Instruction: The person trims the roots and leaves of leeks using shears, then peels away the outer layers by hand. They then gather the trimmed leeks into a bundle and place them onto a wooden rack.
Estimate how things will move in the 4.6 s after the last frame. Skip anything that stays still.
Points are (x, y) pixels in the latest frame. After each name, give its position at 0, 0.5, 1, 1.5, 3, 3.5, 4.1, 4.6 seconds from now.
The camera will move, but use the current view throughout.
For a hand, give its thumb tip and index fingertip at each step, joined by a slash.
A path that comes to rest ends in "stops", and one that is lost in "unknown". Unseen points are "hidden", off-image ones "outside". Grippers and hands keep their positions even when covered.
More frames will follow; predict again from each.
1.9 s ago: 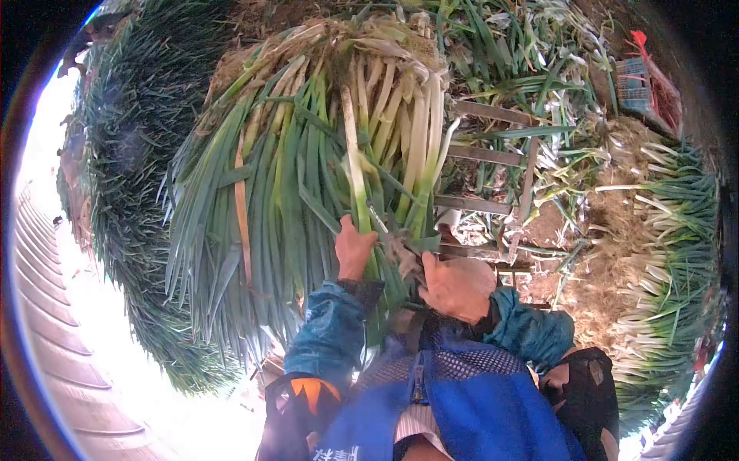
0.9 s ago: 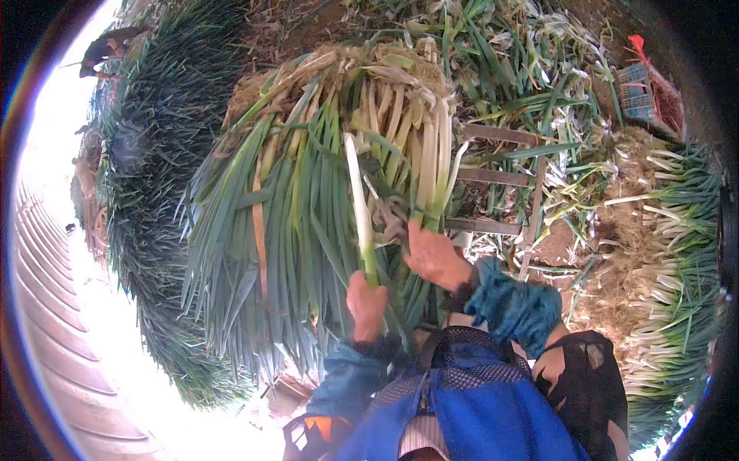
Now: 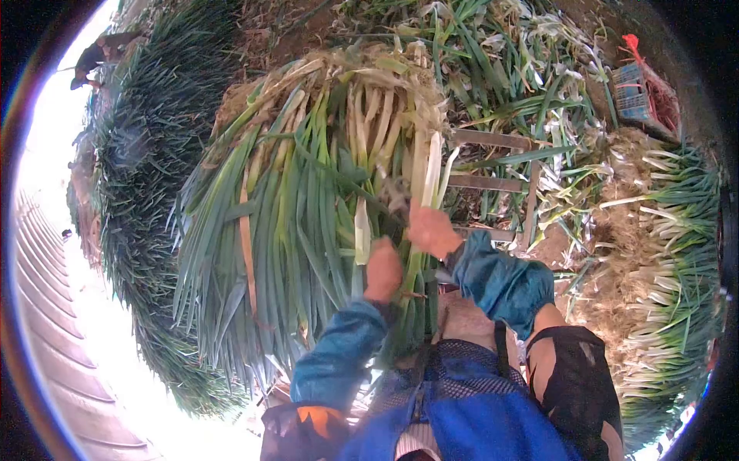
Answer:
metal trimming tool: (395, 198) (431, 220) (416, 238) (429, 232) (405, 248) (392, 206) (432, 231) (398, 250)
thin leek: hidden hidden hidden hidden (380, 229) (379, 253) (409, 205) (409, 205)
long green-topped leek: hidden hidden hidden hidden hidden hidden (230, 169) (268, 172)
left hand: (392, 255)/(392, 245) (368, 202)/(365, 194) (389, 137)/(396, 125) (338, 143)/(332, 138) (389, 248)/(382, 245) (387, 275)/(380, 266) (266, 197)/(237, 185) (274, 269)/(273, 267)
right hand: (411, 232)/(417, 210) (440, 255)/(451, 235) (432, 273)/(439, 247) (437, 271)/(447, 246) (419, 283)/(425, 256) (407, 235)/(413, 221) (441, 264)/(452, 244) (412, 291)/(422, 262)

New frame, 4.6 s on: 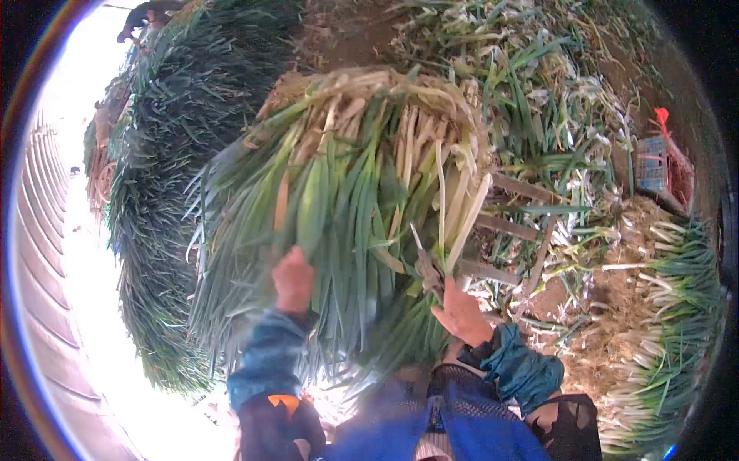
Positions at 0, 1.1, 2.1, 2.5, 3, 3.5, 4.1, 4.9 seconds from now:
metal trimming tool: (428, 270) (418, 296) (399, 218) (401, 193) (407, 211) (380, 184) (392, 231) (412, 239)
long green-topped leek: (320, 167) (388, 234) (391, 238) (397, 242) (421, 222) stops
thick green-topped leek: hidden hidden (283, 111) (283, 111) (283, 111) (296, 110) (363, 162) (394, 219)
left hand: (299, 262)/(299, 260) (392, 254)/(379, 245) (382, 269)/(373, 251) (378, 270)/(373, 255) (345, 200)/(337, 192) (295, 121)/(284, 120) (367, 187)/(361, 180) (391, 244)/(377, 237)
right hand: (434, 310)/(448, 286) (428, 329)/(441, 303) (402, 244)/(416, 236) (406, 227)/(418, 216) (400, 245)/(417, 232) (380, 223)/(393, 203) (390, 271)/(408, 249) (421, 268)/(429, 259)

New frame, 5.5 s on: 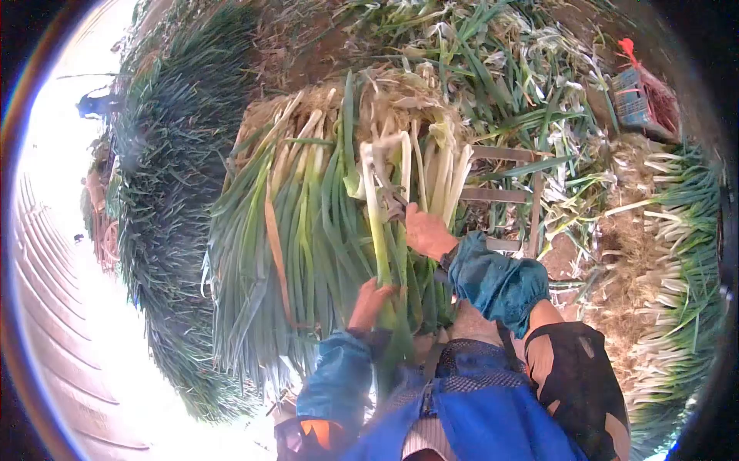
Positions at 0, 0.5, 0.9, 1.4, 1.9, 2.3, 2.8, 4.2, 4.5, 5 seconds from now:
metal trimming tool: (394, 203) (406, 232) (410, 204) (441, 216) (400, 232) (416, 250) (394, 265) (408, 226) (398, 232) (412, 234)
thick green-topped leek: (379, 240) (387, 231) (422, 227) (433, 217) (433, 217) (433, 217) (433, 217) hidden hidden hidden
slender leek: hidden hidden (342, 139) (338, 151) (367, 202) (378, 201) (367, 254) (373, 267) (389, 248) (381, 236)
left hand: (393, 287)/(392, 282) (402, 284)/(397, 277) (435, 279)/(423, 274) (336, 180)/(328, 177) (381, 281)/(375, 279) (391, 224)/(381, 223) (380, 275)/(374, 268) (403, 285)/(398, 282) (411, 274)/(410, 271) (310, 195)/(306, 192)
right hand: (411, 229)/(416, 217) (426, 255)/(430, 237) (434, 226)/(438, 211) (453, 246)/(461, 228) (413, 264)/(419, 246) (428, 281)/(436, 256) (414, 290)/(418, 261) (427, 249)/(431, 232) (420, 262)/(428, 240) (422, 266)/(432, 247)

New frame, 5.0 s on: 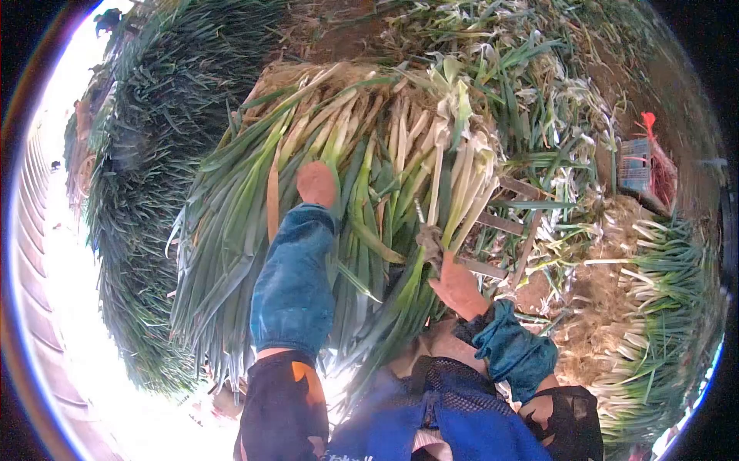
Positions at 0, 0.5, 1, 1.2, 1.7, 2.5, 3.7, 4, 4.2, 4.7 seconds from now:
metal trimming tool: (431, 244) (395, 281) (383, 234) (383, 251) (371, 233) (407, 241) (408, 298) (412, 274) (409, 297) (415, 215)
thin leek: (327, 159) (366, 228) (362, 263) (364, 271) (372, 283) hidden hidden hidden hidden hidden
thick leek: hidden hidden hidden hidden (337, 164) (329, 171) (390, 240) (384, 242) (382, 243) (400, 254)
left hand: (324, 176)/(319, 171) (374, 253)/(359, 248) (368, 293)/(356, 287) (371, 302)/(360, 295) (378, 314)/(369, 305) (328, 181)/(322, 171) (388, 272)/(375, 257) (378, 263)/(368, 253) (375, 260)/(366, 253) (390, 271)/(379, 256)
right hand: (434, 279)/(448, 262) (406, 320)/(418, 288) (401, 265)/(407, 253) (396, 282)/(407, 258) (389, 267)/(398, 242) (415, 275)/(428, 248) (419, 324)/(432, 303) (420, 311)/(435, 283) (419, 329)/(434, 296) (424, 244)/(437, 227)

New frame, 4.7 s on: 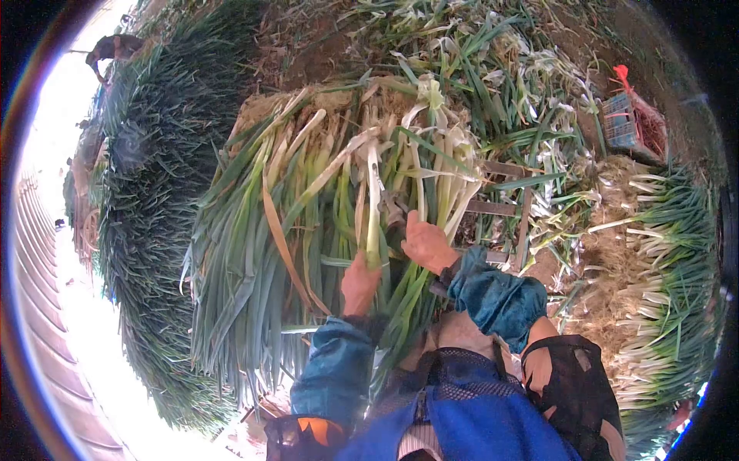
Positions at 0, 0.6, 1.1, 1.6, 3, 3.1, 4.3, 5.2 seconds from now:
metal trimming tool: (393, 213) (404, 207) (415, 245) (381, 286) (422, 186) (418, 203) (440, 223) (371, 288)
thick leek: (372, 248) (387, 250) (382, 253) (382, 253) hidden hidden hidden hidden
long green-topped leek: (307, 196) (307, 196) (307, 196) (329, 234) (401, 245) (400, 247) (350, 265) (350, 265)
slender leek: hidden hidden hidden hidden hidden hidden (251, 174) (333, 244)
left hand: (378, 270)/(367, 257) (393, 280)/(379, 259) (336, 239)/(335, 237) (329, 255)/(323, 249) (390, 253)/(384, 248) (392, 255)/(387, 251) (323, 228)/(309, 217) (361, 316)/(348, 302)
right hand: (406, 238)/(415, 220) (417, 240)/(427, 224) (426, 275)/(435, 260) (401, 322)/(407, 295) (425, 220)/(437, 202) (428, 232)/(437, 212) (444, 249)/(457, 235) (394, 308)/(396, 285)

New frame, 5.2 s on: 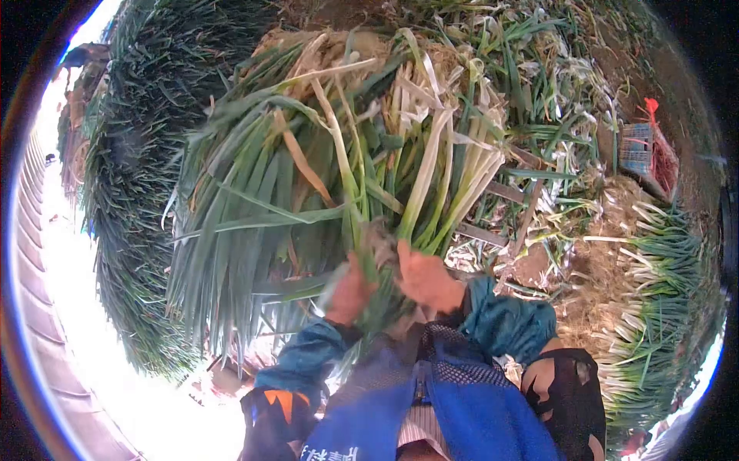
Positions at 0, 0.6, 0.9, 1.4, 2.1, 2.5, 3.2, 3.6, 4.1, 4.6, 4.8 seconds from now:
metal trimming tool: (382, 245) (385, 234) (379, 248) (363, 210) (370, 188) (461, 155) (413, 182) (430, 165) (440, 168) (450, 143) (422, 185)
slender leek: (350, 190) (350, 185) (347, 186) (347, 215) (343, 242) (368, 227) (405, 220) (402, 223) (410, 207) stops
leek with dark leaves: (281, 85) (281, 85) (281, 85) (281, 85) (281, 85) (281, 85) (281, 85) (281, 85) (281, 85) (299, 85) (314, 96)
left hand: (362, 274)/(350, 257) (359, 206)/(345, 202) (351, 213)/(342, 206) (355, 250)/(345, 237) (353, 272)/(342, 250) (371, 257)/(360, 231) (395, 253)/(391, 230) (395, 250)/(392, 230) (295, 89)/(294, 83) (288, 84)/(287, 85) (303, 100)/(300, 99)
right hand: (404, 271)/(410, 246) (399, 272)/(410, 239) (393, 278)/(405, 242) (381, 242)/(390, 216) (386, 224)/(396, 201) (462, 199)/(474, 182) (432, 208)/(446, 187) (437, 194)/(452, 179) (440, 197)/(456, 183) (442, 176)/(458, 163) (427, 218)/(443, 194)

